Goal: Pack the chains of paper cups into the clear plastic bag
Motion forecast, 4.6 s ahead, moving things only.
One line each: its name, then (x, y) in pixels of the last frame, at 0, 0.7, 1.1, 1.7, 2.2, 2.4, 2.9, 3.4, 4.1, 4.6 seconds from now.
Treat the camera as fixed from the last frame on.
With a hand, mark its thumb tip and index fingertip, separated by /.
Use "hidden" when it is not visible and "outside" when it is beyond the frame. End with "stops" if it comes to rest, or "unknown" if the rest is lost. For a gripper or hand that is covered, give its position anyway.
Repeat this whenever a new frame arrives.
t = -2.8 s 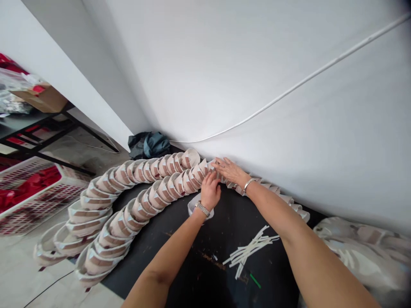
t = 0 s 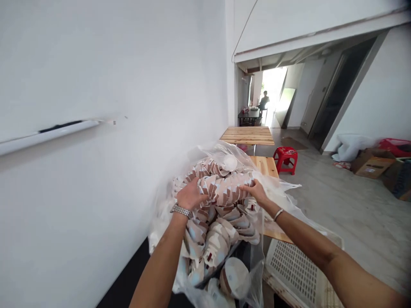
chain of nested beige and brown cups: (225, 187) (207, 178) (194, 191) (189, 209) hidden hidden hidden hidden hidden hidden
left hand: (207, 196)/(199, 181) (201, 192)/(193, 188) (210, 200)/(200, 193) outside outside outside unknown
right hand: (238, 186)/(246, 183) (221, 180)/(225, 176) unknown

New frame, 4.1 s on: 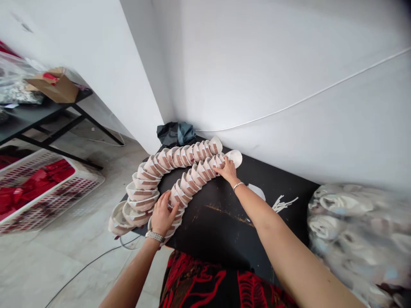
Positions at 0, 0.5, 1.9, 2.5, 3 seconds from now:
left hand: (177, 203)/(171, 192) (177, 203)/(171, 192) (211, 192)/(207, 179) (199, 203)/(195, 191) (199, 211)/(194, 197)
right hand: (214, 168)/(223, 156) (204, 172)/(220, 156) stops

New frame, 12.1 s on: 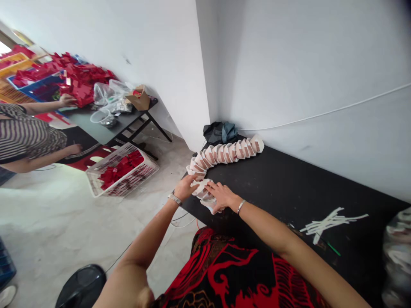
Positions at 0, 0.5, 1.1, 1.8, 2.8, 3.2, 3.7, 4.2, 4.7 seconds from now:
left hand: (199, 185)/(199, 177) (201, 180)/(200, 166) (204, 169)/(208, 156) (217, 162)/(227, 155) (237, 161)/(249, 152) (246, 156)/(255, 149) (255, 151)/(259, 138) (217, 206)/(197, 192) (196, 186)/(180, 179)
right hand: (214, 214)/(203, 187) (214, 213)/(205, 186) (212, 214)/(203, 186) (211, 213)/(203, 185) (210, 212)/(204, 187) (208, 213)/(202, 188) (206, 209)/(198, 193) (236, 142)/(251, 133) (232, 146)/(240, 138)

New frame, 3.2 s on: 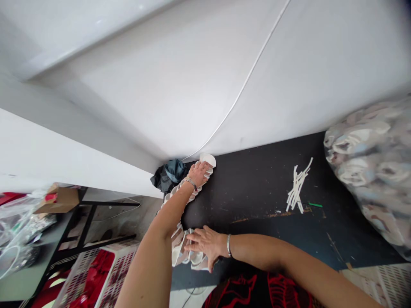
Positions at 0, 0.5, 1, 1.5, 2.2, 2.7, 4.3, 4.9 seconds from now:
chain of nested beige and brown cups: (177, 197) (172, 200) (173, 205) (171, 211) (185, 197) (191, 196) (315, 151) outside
left hand: (206, 179)/(209, 167) (208, 172)/(203, 158) (212, 252)/(182, 257) (178, 250)/(158, 257) (200, 225)/(184, 216) (181, 204)/(167, 202) (322, 144)/(310, 118) outside
right hand: (207, 271)/(184, 248) (199, 274)/(179, 264) (189, 174)/(197, 156) (188, 179)/(192, 166) (214, 187)/(215, 177) (217, 201)/(214, 177) (307, 170)/(337, 129) outside

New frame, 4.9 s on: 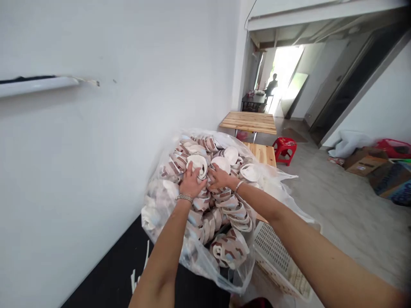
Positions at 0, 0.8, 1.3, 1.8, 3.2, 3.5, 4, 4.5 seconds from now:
left hand: (208, 178)/(201, 167) outside unknown
right hand: (210, 187)/(206, 165) (163, 222)/(158, 206) unknown

